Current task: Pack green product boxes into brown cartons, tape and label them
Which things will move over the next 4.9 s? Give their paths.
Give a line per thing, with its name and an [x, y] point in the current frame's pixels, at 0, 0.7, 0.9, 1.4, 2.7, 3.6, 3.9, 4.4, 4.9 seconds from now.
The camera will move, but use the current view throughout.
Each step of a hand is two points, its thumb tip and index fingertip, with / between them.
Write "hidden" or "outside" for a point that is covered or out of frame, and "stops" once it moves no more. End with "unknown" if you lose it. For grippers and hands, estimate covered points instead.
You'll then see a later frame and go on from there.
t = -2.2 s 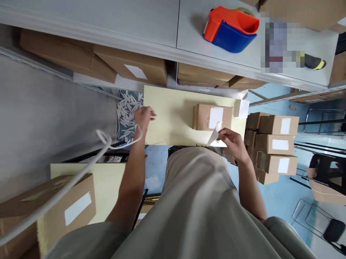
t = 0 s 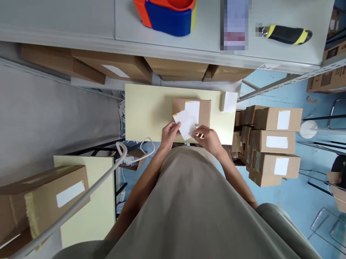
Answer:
white shipping label: [185, 124] [201, 126] [194, 131] [195, 119] [192, 111] [186, 106] [186, 106] [193, 111] [193, 111]
left hand: [182, 122]/[179, 127] [196, 130]/[193, 129] [192, 131]/[190, 129] [188, 117]/[186, 120] [186, 111]/[186, 113] [182, 113]/[180, 108] [181, 115]/[179, 108] [181, 115]/[181, 109] [180, 114]/[182, 109]
right hand: [191, 134]/[190, 135] [204, 127]/[205, 129] [198, 138]/[197, 140] [199, 114]/[200, 120] [197, 110]/[198, 107] [185, 110]/[185, 100] [183, 110]/[180, 100] [185, 129]/[184, 118] [189, 126]/[189, 114]

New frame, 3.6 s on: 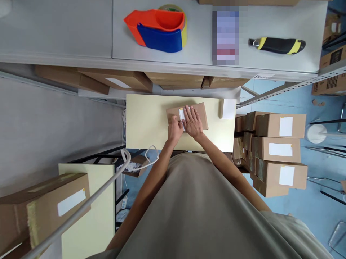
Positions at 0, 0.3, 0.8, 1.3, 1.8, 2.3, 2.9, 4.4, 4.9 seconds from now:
small sealed brown carton: [187, 117] [186, 117] [187, 119] [189, 121] [191, 122] [192, 123] [192, 124] [239, 186] [290, 223]
white shipping label: [183, 116] [183, 116] [190, 121] stops
left hand: [180, 122]/[178, 116] [179, 123]/[177, 117] [179, 123]/[179, 117] [179, 123]/[180, 118] [186, 125]/[182, 118] [190, 123]/[183, 118] [171, 126]/[169, 128] unknown
right hand: [183, 119]/[183, 109] [181, 119]/[178, 109] [183, 137]/[182, 126] [187, 135]/[187, 123] [188, 134]/[189, 123] [193, 131]/[192, 121] [204, 141]/[207, 135] [265, 203]/[254, 198] [319, 243]/[302, 238]

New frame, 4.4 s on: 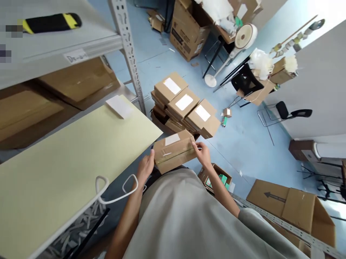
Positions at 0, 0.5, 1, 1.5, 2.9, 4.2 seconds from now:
small sealed brown carton: [174, 150] [219, 138] [218, 122] [217, 121] hidden outside
right hand: [192, 142]/[192, 146] [237, 130]/[234, 136] [230, 119]/[226, 119] [225, 117]/[221, 117] outside/[96, 257] outside

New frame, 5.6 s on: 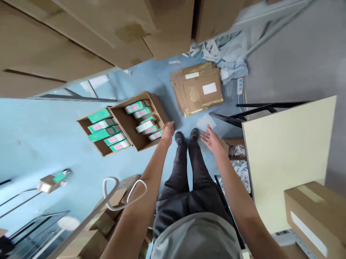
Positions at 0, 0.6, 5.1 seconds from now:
stack of flattened brown cartons: [197, 89] [197, 89] [188, 146]
left hand: [173, 121]/[172, 123] [177, 108]/[177, 109] unknown
right hand: [207, 126]/[205, 127] [200, 108]/[200, 111] [262, 185]/[285, 168]

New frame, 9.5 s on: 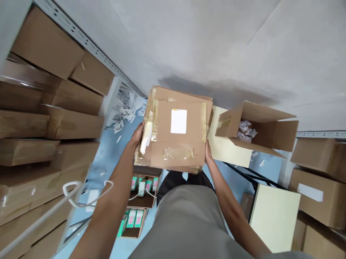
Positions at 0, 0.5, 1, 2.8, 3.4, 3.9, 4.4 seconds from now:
stack of flattened brown cartons: hidden [180, 125] [190, 125] stops
green product box: [121, 225] [121, 225] [121, 225] [121, 225] [122, 229] [112, 239] [117, 251]

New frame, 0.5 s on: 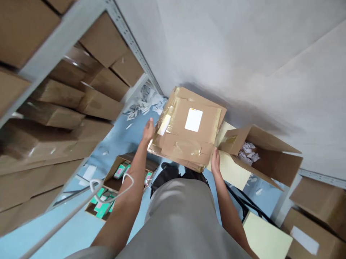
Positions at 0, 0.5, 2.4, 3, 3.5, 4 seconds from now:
stack of flattened brown cartons: [188, 129] [197, 132] stops
green product box: [105, 207] [105, 207] [105, 207] [105, 212] [95, 217] [99, 228]
left hand: [152, 117]/[154, 119] [130, 174]/[136, 173] unknown
right hand: [216, 148]/[213, 144] [162, 170]/[163, 167] [128, 193]/[131, 192] [134, 193]/[139, 192] [100, 208]/[108, 201] [101, 229]/[104, 214]

